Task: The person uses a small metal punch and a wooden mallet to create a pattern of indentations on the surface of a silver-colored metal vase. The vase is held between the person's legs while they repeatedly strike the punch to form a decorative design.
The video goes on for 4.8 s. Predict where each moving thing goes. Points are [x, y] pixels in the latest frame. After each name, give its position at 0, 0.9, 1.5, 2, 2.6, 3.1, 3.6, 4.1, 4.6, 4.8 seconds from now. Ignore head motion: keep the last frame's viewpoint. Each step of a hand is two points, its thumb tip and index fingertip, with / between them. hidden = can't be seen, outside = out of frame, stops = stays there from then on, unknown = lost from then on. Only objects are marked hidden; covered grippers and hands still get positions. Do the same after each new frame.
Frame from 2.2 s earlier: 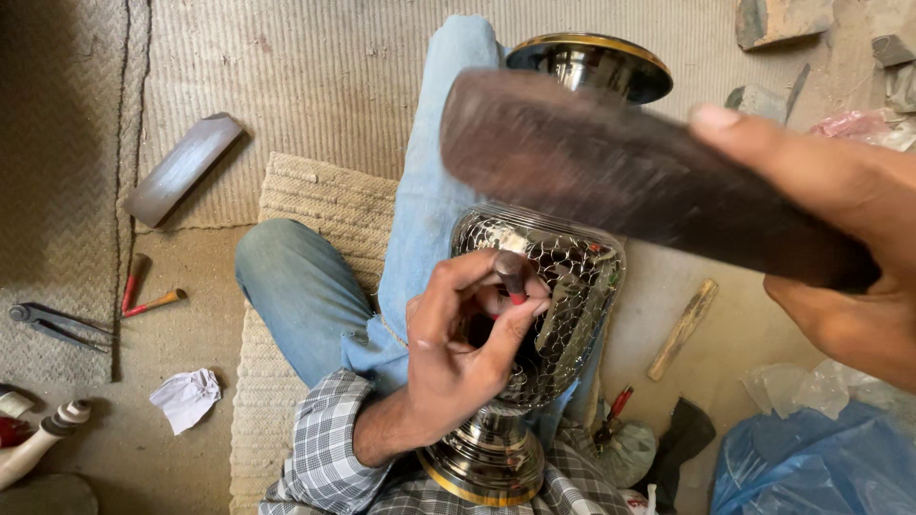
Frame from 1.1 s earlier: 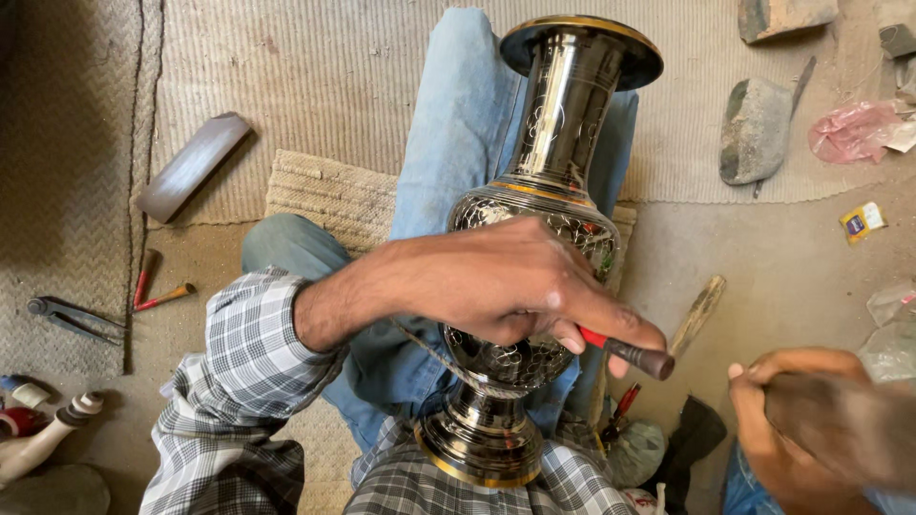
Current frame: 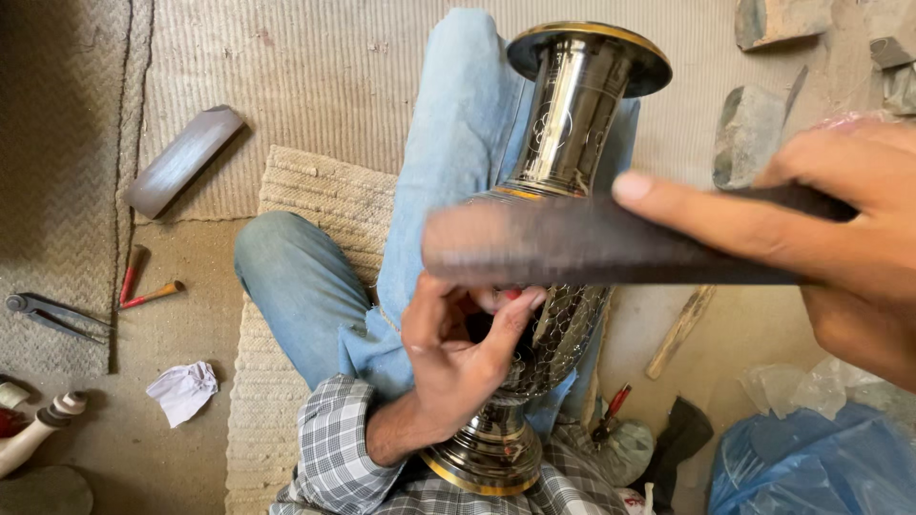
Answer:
dark wooden mallet: [630, 240] [836, 286] [726, 381] [754, 322] [677, 233] [648, 157] [727, 253] [847, 354] [788, 462] [769, 455]
metal punch with red band: [511, 293] [596, 299] [621, 361] [557, 264] [539, 281] [490, 290] [554, 293] [614, 340] [607, 397] [611, 392]
engraved silver metal vase: [541, 279] [540, 265] [537, 267] [538, 266] [526, 269] [530, 267] [526, 265] [531, 264] stops
left hand: [532, 298]/[489, 263] [562, 312]/[613, 266] [585, 366]/[672, 346] [559, 303]/[581, 234] [541, 295]/[543, 239] [520, 303]/[486, 263] [552, 308]/[565, 245] [559, 343]/[636, 313] [542, 360]/[654, 396] [552, 376]/[652, 390]
right hand: [764, 225]/[657, 156] [779, 348]/[779, 323] [733, 395]/[752, 384] [731, 368]/[812, 313] [764, 278]/[732, 184] [818, 232]/[677, 189] [825, 304]/[794, 231] [769, 379]/[791, 389] [721, 395]/[747, 401] [732, 394]/[759, 401]

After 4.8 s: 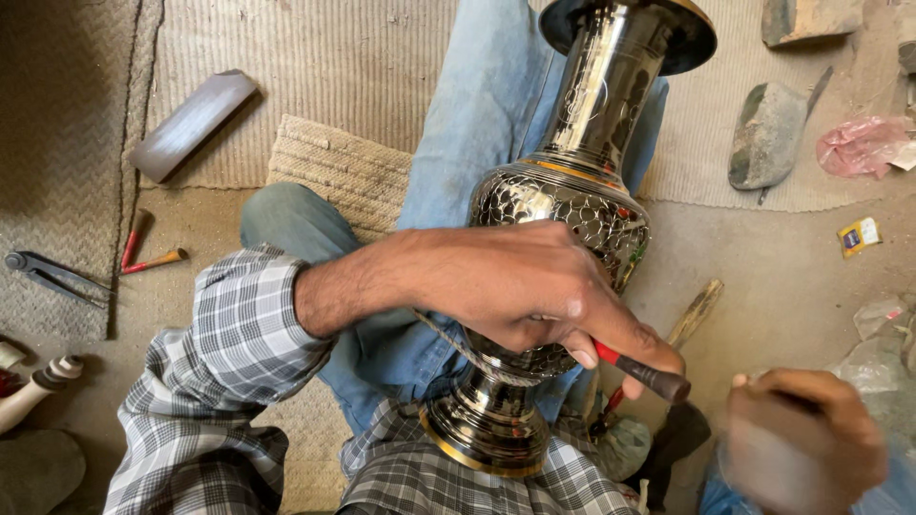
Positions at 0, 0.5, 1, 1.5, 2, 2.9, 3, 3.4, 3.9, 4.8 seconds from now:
dark wooden mallet: [784, 451] [767, 450] [815, 355] [757, 255] [777, 143] [769, 239] [861, 196] [862, 393] [848, 439] [773, 262]
metal punch with red band: [638, 370] [573, 241] [602, 260] [608, 274] [550, 249] [584, 284] [606, 291] [635, 354] [623, 388] [582, 286]
engraved silver metal vase: [558, 229] [560, 240] [563, 252] [550, 244] [557, 254] [546, 257] [551, 257] [554, 254] [555, 247] [539, 249]
left hand: [574, 354]/[685, 369] [575, 268]/[596, 203] [583, 287]/[624, 219] [583, 305]/[625, 235] [555, 273]/[551, 212] [578, 307]/[600, 245] [579, 308]/[623, 259] [594, 356]/[671, 331] [577, 373]/[669, 390] [578, 309]/[600, 248]
right hand: [747, 388]/[777, 396] [682, 405]/[761, 397] [709, 370]/[798, 353] [793, 324]/[806, 308] [788, 249]/[777, 207] [830, 316]/[832, 285] [827, 336]/[831, 306] [761, 405]/[784, 393] [760, 402]/[791, 408] [834, 327]/[860, 324]

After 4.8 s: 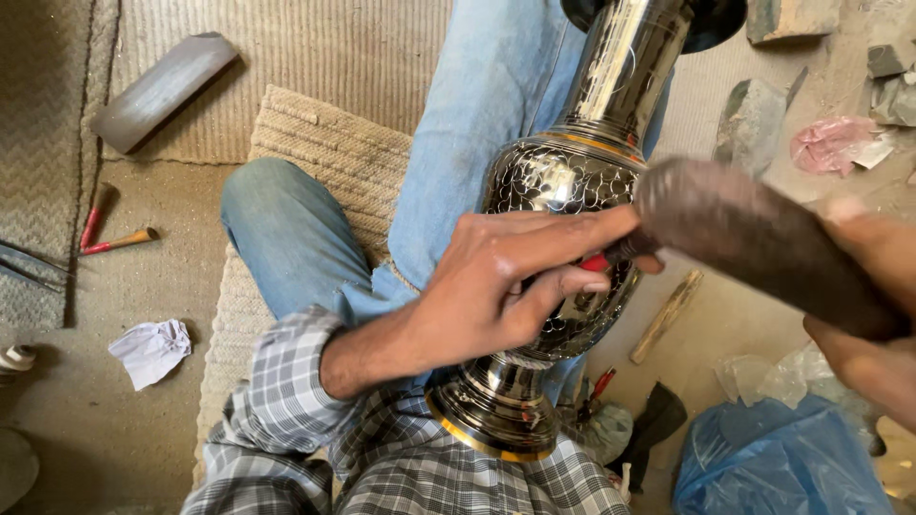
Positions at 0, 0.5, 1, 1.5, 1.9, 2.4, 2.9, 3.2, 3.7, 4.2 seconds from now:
dark wooden mallet: [766, 246] [784, 91] [754, 214] [891, 334] [853, 377] [773, 413] [789, 282] [835, 163] [664, 179] [721, 103]
metal punch with red band: [613, 253] [555, 239] [579, 253] [628, 278] [651, 337] [634, 355] [621, 282] [582, 255] [507, 254] [514, 254]
engraved silver metal vase: [567, 215] [573, 224] [563, 220] [575, 223] [576, 222] [573, 220] [568, 219] [566, 217] [557, 248] [558, 221]
left hand: [605, 278]/[636, 211] [564, 265]/[557, 199] [574, 277]/[588, 201] [599, 302]/[640, 244] [597, 331]/[679, 315] [610, 344]/[695, 345] [592, 305]/[629, 253] [562, 278]/[583, 216] [532, 274]/[510, 228] [537, 280]/[518, 228]
right hand: [823, 308]/[848, 305] [776, 206]/[801, 196] [808, 263]/[834, 257] [830, 353]/[848, 346] [770, 371]/[789, 366] [755, 388]/[768, 410] [835, 334]/[866, 345] [821, 285]/[824, 267] [755, 206]/[714, 146] [762, 204]/[733, 137]

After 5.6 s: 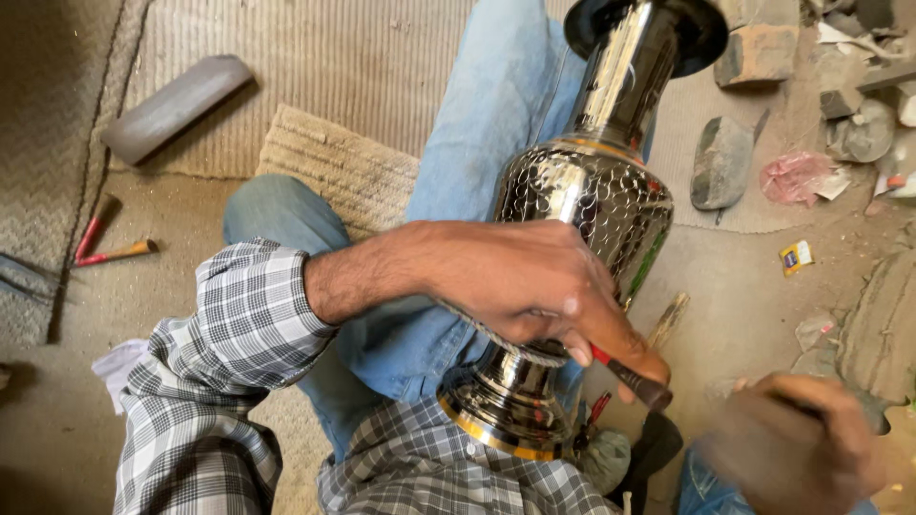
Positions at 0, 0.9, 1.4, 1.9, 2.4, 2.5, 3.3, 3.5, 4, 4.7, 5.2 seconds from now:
dark wooden mallet: [773, 446] [729, 457] [766, 498] [808, 499] [819, 484] [755, 400] [693, 220] [727, 210] [734, 282] [828, 448] [780, 422]
metal punch with red band: [628, 376] [659, 297] [646, 384] [647, 372] [643, 380] [652, 363] [535, 267] [556, 271] [580, 295] [640, 374] [668, 367]
engraved silver metal vase: [582, 217] [590, 227] [588, 229] [586, 227] [583, 222] [586, 223] [587, 277] [582, 243] [587, 232] stops
left hand: [585, 367]/[649, 372] [613, 343]/[688, 279] [599, 375]/[695, 394] [593, 359]/[671, 380] [576, 346]/[643, 375] [617, 340]/[684, 347] [556, 287]/[532, 242] [563, 297]/[554, 243] [591, 316]/[605, 256] [584, 356]/[661, 358] [626, 382]/[713, 363]
right hand: [726, 398]/[796, 403] [607, 394]/[662, 369] [726, 470]/[744, 463] [766, 442]/[787, 444] [743, 428]/[778, 429] [729, 420]/[811, 408] [798, 297]/[783, 212] [804, 309]/[794, 213] [786, 337]/[809, 258] [751, 423]/[795, 394] [708, 406]/[730, 414]

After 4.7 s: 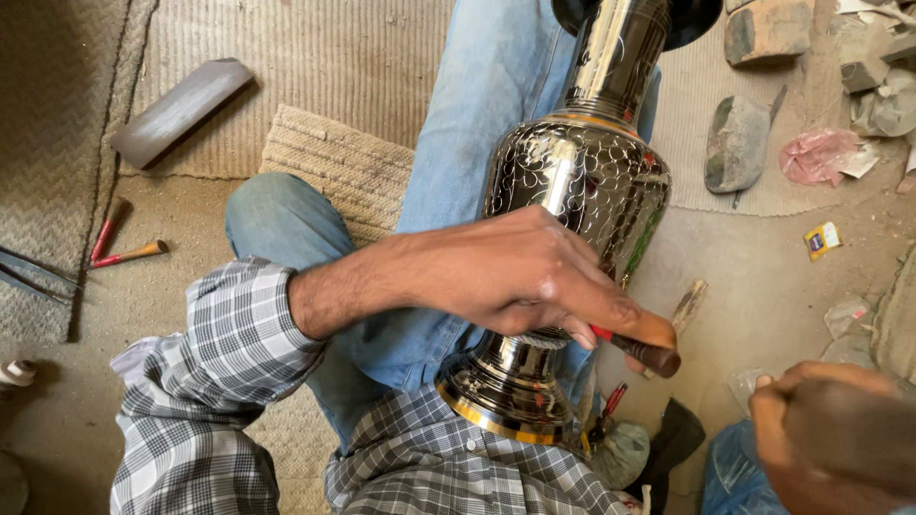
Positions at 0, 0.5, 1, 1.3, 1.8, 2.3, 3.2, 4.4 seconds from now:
dark wooden mallet: [852, 429] [800, 405] [830, 455] [737, 379] [762, 276] [646, 149] [748, 242] [764, 455]
metal punch with red band: [637, 349] [664, 339] [652, 363] [648, 349] [515, 252] [496, 281] [572, 274] [666, 308]
engraved silver metal vase: [575, 203] [580, 197] [583, 198] [579, 198] [581, 205] [555, 309] [570, 205] [591, 193]
left hand: [580, 334]/[657, 330] [622, 357]/[711, 332] [595, 349]/[701, 364] [586, 328]/[686, 333] [544, 275]/[515, 223] [523, 293]/[471, 254] [567, 296]/[577, 262] [611, 307]/[689, 298]
right hand: [769, 407]/[813, 373] [722, 390]/[745, 397] [737, 398]/[758, 396] [743, 387]/[762, 401] [764, 323]/[839, 255] [801, 235]/[694, 184] [822, 301]/[789, 206] [659, 393]/[693, 400]

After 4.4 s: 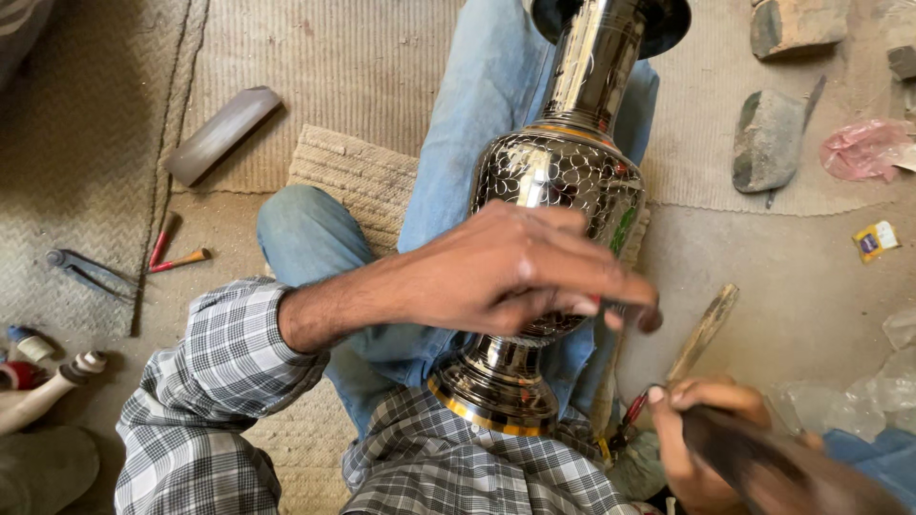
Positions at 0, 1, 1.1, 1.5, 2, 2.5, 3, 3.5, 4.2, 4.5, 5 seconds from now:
dark wooden mallet: [759, 461] [727, 405] [802, 430] [835, 352] [864, 254] [636, 236] [592, 275] [682, 195] [700, 327] [790, 405] [796, 438]
metal punch with red band: [627, 310] [625, 354] [627, 350] [609, 306] [584, 291] [502, 279] [468, 333] [507, 288] [596, 317] [630, 351] [646, 351]
engraved silver metal vase: [555, 203] [560, 207] [558, 206] [559, 209] [556, 209] [560, 175] [558, 202] [562, 290] [564, 214] [564, 215] [565, 202]
left hand: [578, 309]/[645, 300] [575, 339]/[662, 355] [585, 342]/[659, 342] [549, 308]/[619, 282] [545, 305]/[586, 263] [523, 288]/[474, 254] [512, 310]/[487, 280] [536, 296]/[512, 273] [554, 317]/[630, 301] [560, 332]/[655, 333] [595, 335]/[691, 356]
right hand: [656, 396]/[687, 403] [705, 402]/[752, 415] [703, 390]/[728, 389] [738, 363]/[762, 372] [766, 330]/[783, 313] [775, 266]/[696, 201] [785, 287]/[642, 250] [821, 272]/[737, 243] [747, 378]/[782, 310] [715, 376]/[760, 370] [693, 405]/[766, 402]

